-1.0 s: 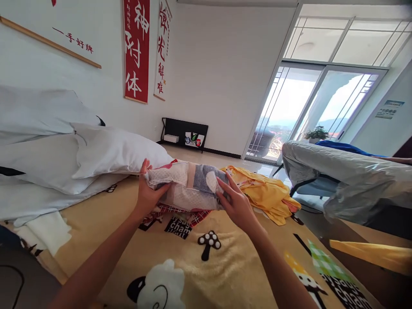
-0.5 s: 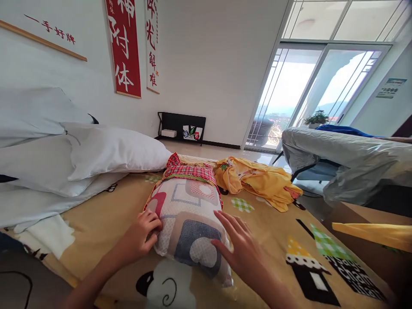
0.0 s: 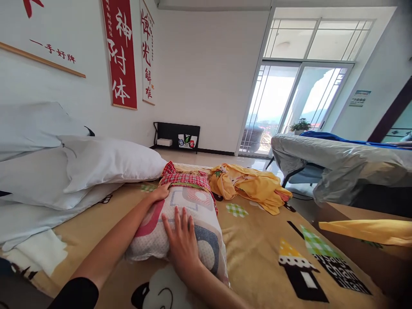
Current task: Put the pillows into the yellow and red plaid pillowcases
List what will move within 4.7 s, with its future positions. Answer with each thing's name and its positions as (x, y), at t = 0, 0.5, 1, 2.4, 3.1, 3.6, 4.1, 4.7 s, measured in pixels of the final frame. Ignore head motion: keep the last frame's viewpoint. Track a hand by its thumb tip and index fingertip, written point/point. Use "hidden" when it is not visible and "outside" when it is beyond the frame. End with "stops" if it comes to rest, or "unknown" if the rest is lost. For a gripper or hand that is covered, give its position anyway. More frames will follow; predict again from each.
white pillow with pink and grey pattern: (182, 223) (187, 216) (185, 221) (168, 234) (178, 223) (181, 220) (199, 198) (203, 227)
red plaid pillowcase: (185, 180) (186, 179) (178, 175) (179, 184) (179, 182) (178, 181) (170, 186) (185, 189)
left hand: (170, 188)/(172, 187) (172, 185)/(168, 187) (186, 188)/(179, 190) (208, 198)/(204, 200) (159, 193)/(159, 191) (159, 195)/(158, 194) (168, 190)/(164, 192) (168, 212)/(162, 211)
right hand: (168, 242)/(161, 217) (197, 228)/(191, 204) (194, 234)/(184, 212) (182, 257)/(177, 224) (189, 250)/(181, 227) (166, 222)/(165, 222) (206, 196)/(206, 197) (176, 224)/(177, 229)

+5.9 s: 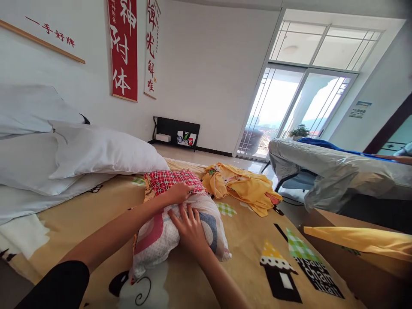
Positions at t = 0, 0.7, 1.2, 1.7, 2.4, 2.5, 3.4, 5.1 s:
white pillow with pink and grey pattern: (183, 223) (177, 218) (167, 217) (165, 222) (179, 213) (179, 210) (183, 206) (172, 209)
left hand: (189, 194)/(192, 193) (175, 195)/(177, 197) (194, 184)/(197, 182) (202, 201)/(201, 202) (154, 190)/(157, 188) (152, 189)/(154, 188) (147, 201)/(148, 204) (198, 190)/(197, 191)
right hand: (180, 222)/(171, 210) (190, 232)/(181, 215) (192, 230)/(183, 206) (189, 209)/(185, 203) (155, 226)/(150, 214) (159, 216)/(156, 207) (166, 210)/(163, 202) (177, 206)/(175, 197)

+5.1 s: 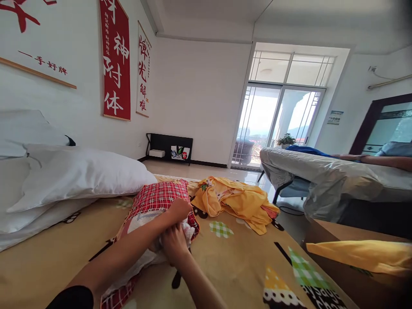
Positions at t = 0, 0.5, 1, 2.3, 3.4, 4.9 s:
white pillow with pink and grey pattern: (158, 236) (160, 239) (159, 228) (160, 189) (152, 214) (145, 231)
red plaid pillowcase: (158, 200) (157, 201) (159, 197) (154, 228) (156, 249) (137, 234)
left hand: (187, 209)/(186, 211) (174, 210)/(177, 207) (136, 210)/(138, 212) (145, 232)/(147, 235) (150, 254)/(146, 255) (172, 290)/(172, 273)
right hand: (163, 232)/(161, 220) (184, 249)/(183, 222) (157, 238)/(153, 226) (165, 178)/(163, 175) (145, 213)/(148, 204) (169, 234)/(165, 236)

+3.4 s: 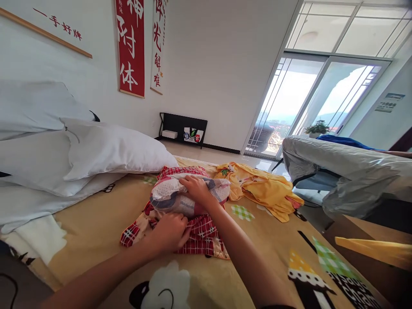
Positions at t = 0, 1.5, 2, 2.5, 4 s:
white pillow with pink and grey pattern: (185, 194) (180, 209) (194, 207) (196, 218) hidden
red plaid pillowcase: (192, 225) (174, 210) (184, 221) (187, 223) (185, 213)
left hand: (187, 229)/(183, 229) (213, 261)/(208, 246) (183, 230)/(175, 226) unknown
right hand: (179, 193)/(180, 185) (203, 214)/(198, 215) (224, 227)/(232, 229) (207, 232)/(223, 239) (220, 189)/(220, 197)

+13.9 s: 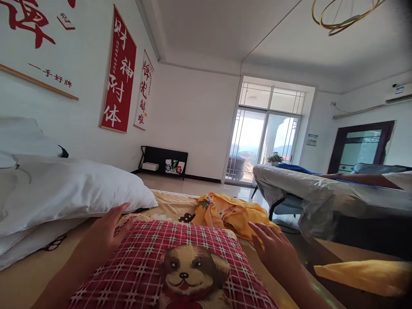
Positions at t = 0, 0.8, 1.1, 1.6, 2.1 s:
left hand: (132, 220)/(133, 206) (160, 233)/(160, 227) (145, 234)/(148, 227) unknown
right hand: (255, 238)/(247, 227) (208, 240)/(205, 234) (213, 242)/(210, 235) unknown

